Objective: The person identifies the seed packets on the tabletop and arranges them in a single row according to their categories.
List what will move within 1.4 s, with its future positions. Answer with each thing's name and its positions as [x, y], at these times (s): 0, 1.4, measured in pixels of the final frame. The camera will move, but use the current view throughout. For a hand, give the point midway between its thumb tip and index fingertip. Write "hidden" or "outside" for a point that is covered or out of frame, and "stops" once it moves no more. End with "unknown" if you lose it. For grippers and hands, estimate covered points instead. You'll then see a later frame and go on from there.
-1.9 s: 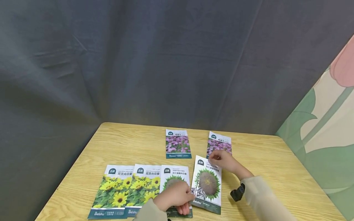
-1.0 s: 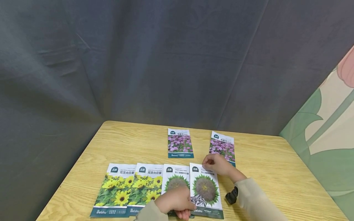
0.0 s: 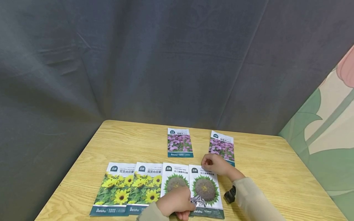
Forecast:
left hand: [195, 212] [175, 146]
right hand: [206, 167] [207, 146]

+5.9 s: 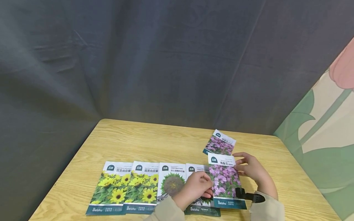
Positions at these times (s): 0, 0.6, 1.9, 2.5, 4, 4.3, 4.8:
purple flower seed packet: [225, 180] [227, 186] [227, 189] stops
left hand: [218, 183] [219, 188] [221, 195] [221, 198] [208, 154] [206, 151] [207, 149]
right hand: [238, 161] [241, 167] [239, 172] [240, 172] [238, 158] [237, 154] [233, 151]

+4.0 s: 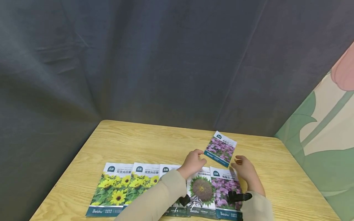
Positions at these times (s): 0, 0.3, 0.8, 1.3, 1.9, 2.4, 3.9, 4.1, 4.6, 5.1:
purple flower seed packet: [221, 149] [220, 149] [218, 148] [217, 147] [215, 147] [218, 147] [242, 177] [246, 180] [253, 187] [255, 193]
left hand: [209, 156] [207, 153] [208, 151] [208, 151] [208, 151] [210, 155] [237, 191] [241, 195] [248, 203] [253, 213]
right hand: [239, 160] [237, 155] [234, 152] [234, 152] [232, 153] [234, 152] [254, 158] [256, 161] [265, 169] [267, 175]

